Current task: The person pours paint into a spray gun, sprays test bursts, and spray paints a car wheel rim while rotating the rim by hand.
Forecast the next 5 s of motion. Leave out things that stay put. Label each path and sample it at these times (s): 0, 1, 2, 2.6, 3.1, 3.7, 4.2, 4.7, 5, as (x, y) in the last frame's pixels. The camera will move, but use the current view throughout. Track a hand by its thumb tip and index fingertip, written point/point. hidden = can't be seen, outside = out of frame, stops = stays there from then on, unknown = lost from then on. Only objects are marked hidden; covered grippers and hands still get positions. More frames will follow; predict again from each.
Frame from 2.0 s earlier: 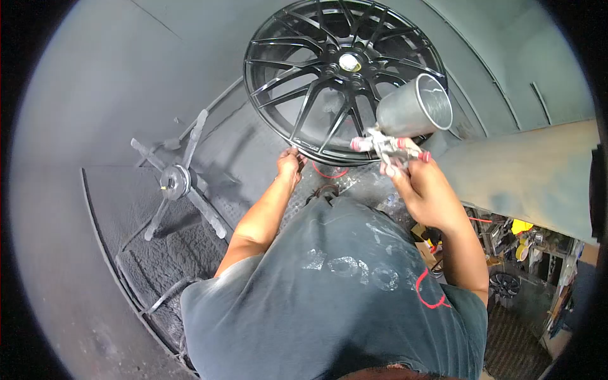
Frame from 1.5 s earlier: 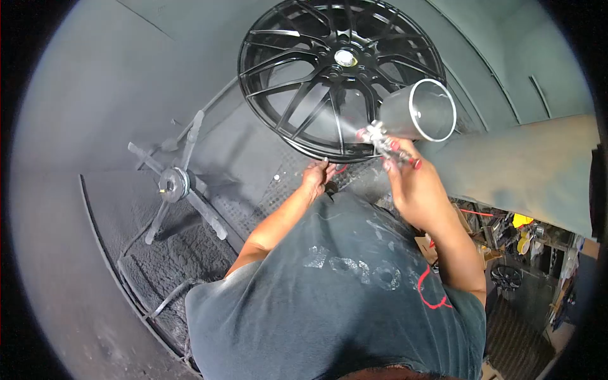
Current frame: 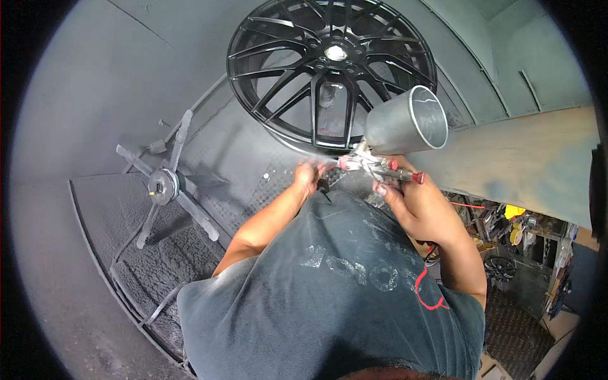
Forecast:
spray gun with metal cup: (385, 150) (399, 129) (422, 108) (389, 137) (402, 118) (420, 103) (389, 141) (394, 118) (375, 142)
left hand: (315, 157)/(316, 156) (306, 156)/(309, 156) (310, 159)/(311, 160) (306, 154)/(307, 155) (288, 150)/(290, 150) (319, 161)/(325, 164) (311, 157)/(310, 157) (317, 157)/(321, 158) (332, 164)/(336, 165)
right hand: (384, 189)/(381, 172) (393, 166)/(391, 154) (410, 141)/(406, 116) (387, 175)/(383, 160) (392, 152)/(390, 132) (410, 136)/(407, 112) (385, 183)/(383, 164) (387, 156)/(383, 133) (371, 185)/(366, 164)

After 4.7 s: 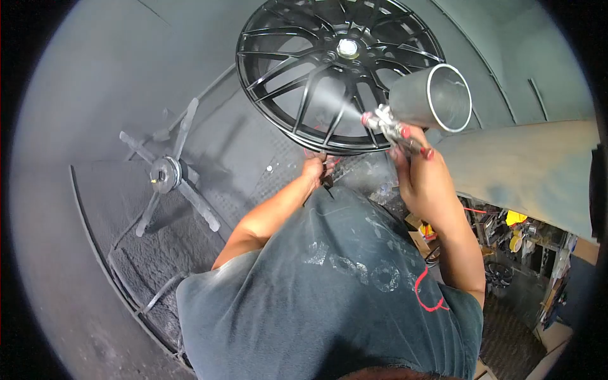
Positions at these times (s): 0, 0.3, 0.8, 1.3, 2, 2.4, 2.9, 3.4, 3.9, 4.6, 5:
spray gun with metal cup: (407, 116) (387, 138) (412, 114) (423, 138) (446, 195) (465, 159) (443, 23) (451, 58) (446, 49) (440, 34) (422, 25)
left hand: (323, 151)/(327, 153) (338, 159)/(342, 161) (318, 152)/(321, 152) (334, 165)/(337, 168) (312, 230)/(316, 233) (311, 215)/(308, 215) (255, 95)/(262, 97) (264, 106)/(266, 103) (317, 156)/(320, 156) (327, 158)/(329, 155) (327, 155)/(330, 155)
right hand: (397, 153)/(395, 130) (380, 182)/(376, 160) (403, 152)/(399, 133) (411, 171)/(409, 151) (437, 207)/(436, 199) (451, 179)/(449, 167) (436, 52)/(435, 49) (450, 93)/(449, 89) (445, 83)/(453, 95) (436, 58)/(436, 59) (418, 50)/(426, 57)

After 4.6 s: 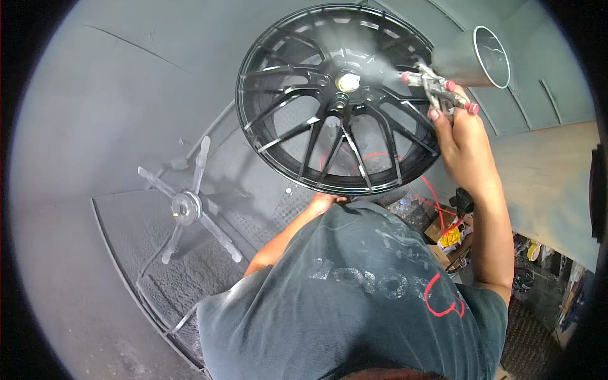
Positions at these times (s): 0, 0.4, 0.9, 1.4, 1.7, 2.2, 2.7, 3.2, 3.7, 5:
spray gun with metal cup: (445, 79) (423, 75) (438, 81) (453, 77) (439, 121) (497, 123) (476, 192) (454, 189) (502, 162) outside
left hand: (341, 191)/(342, 187) (340, 189)/(343, 188) (293, 166)/(299, 165) (332, 191)/(337, 194) (323, 179)/(327, 181) (335, 183)/(341, 184) (332, 234)/(331, 230) (376, 240)/(378, 236) (333, 215)/(330, 211) (294, 165)/(298, 162)
right hand: (439, 111)/(440, 110) (418, 110)/(427, 116) (433, 120)/(432, 118) (448, 105)/(447, 91) (438, 156)/(434, 138) (481, 141)/(478, 133) (464, 204)/(460, 199) (447, 205)/(450, 192) (487, 178)/(482, 168) (361, 10)/(375, 16)

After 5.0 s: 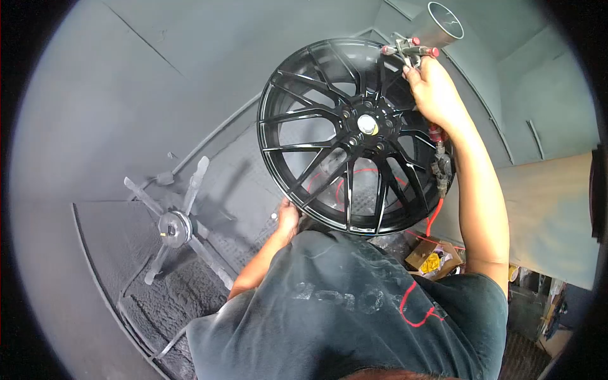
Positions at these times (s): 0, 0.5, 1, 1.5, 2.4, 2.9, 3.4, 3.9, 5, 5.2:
black car wheel rim: (359, 133) (357, 131) (356, 130) (354, 128) (346, 125) (348, 127) (349, 127) (351, 128) stops
spray gun with metal cup: (418, 42) (389, 37) (380, 23) (385, 22) (354, 24) (354, 25) (361, 25) (358, 26) (377, 28) (359, 33)
left hand: (295, 197)/(300, 195) (303, 207)/(308, 204) (284, 186)/(289, 183) (300, 200)/(303, 197) (291, 194)/(296, 190) (308, 208)/(311, 206) (309, 215)/(313, 213) (289, 193)/(294, 189) (297, 204)/(303, 201) (289, 193)/(294, 191)
right hand: (408, 68)/(416, 73) (384, 65)/(395, 69) (378, 47)/(388, 53) (379, 47)/(386, 50) (350, 46)/(363, 50) (354, 49)/(361, 59) (358, 48)/(370, 52) (357, 50)/(368, 53) (377, 53)/(382, 49) (360, 62)/(370, 67)

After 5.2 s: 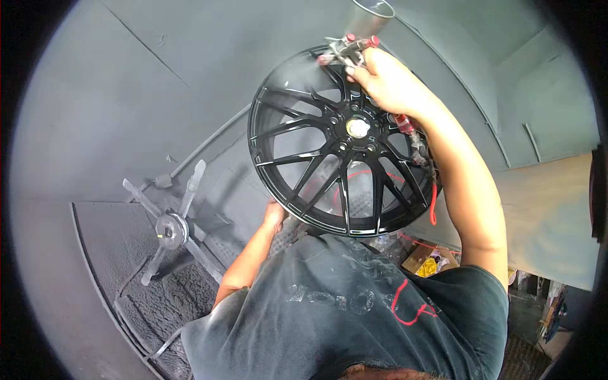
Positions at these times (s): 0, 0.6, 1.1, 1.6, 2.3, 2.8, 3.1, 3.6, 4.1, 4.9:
spray gun with metal cup: (352, 41) (351, 35) (360, 36) (343, 36) (341, 36) (337, 37) (351, 33) (359, 38) (351, 36) (353, 31)
left hand: (285, 198)/(290, 196) (302, 214)/(308, 214) (290, 204)/(295, 203) (295, 206)/(299, 206) (310, 219)/(312, 221) (287, 198)/(292, 198) (295, 208)/(300, 207) (306, 219)/(311, 221) (292, 204)/(298, 204) (318, 232)/(322, 226)
right hand: (353, 70)/(363, 75) (349, 61)/(364, 63) (357, 60)/(366, 60) (340, 61)/(355, 64) (341, 61)/(355, 64) (338, 65)/(353, 71) (349, 58)/(363, 61) (356, 62)/(368, 64) (348, 62)/(362, 65) (351, 55)/(362, 59)

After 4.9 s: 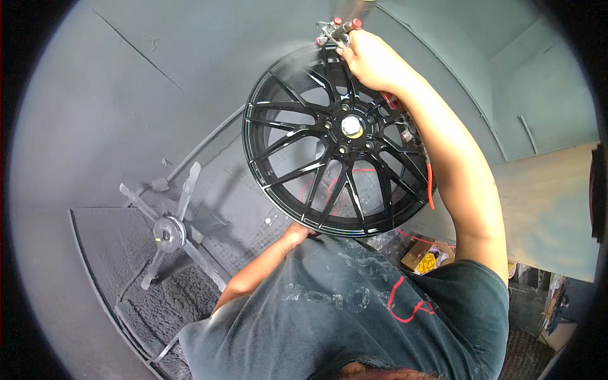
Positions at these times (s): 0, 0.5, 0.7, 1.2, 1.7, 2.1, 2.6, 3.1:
spray gun with metal cup: (342, 27) (354, 31) (350, 29) (353, 29) (402, 29) (487, 118) (490, 189) (472, 222)
left hand: (315, 230)/(319, 225) (293, 209)/(298, 210) (283, 197)/(290, 198) (298, 212)/(303, 209) (260, 170)/(266, 171) (280, 184)/(286, 184) (307, 215)/(313, 218) (355, 243)/(355, 240)
right hand: (341, 51)/(352, 55) (351, 53)/(363, 54) (346, 52)/(359, 57) (349, 53)/(358, 52) (400, 49)/(414, 54) (480, 138)/(485, 135) (482, 215)/(485, 201) (466, 242)/(467, 225)

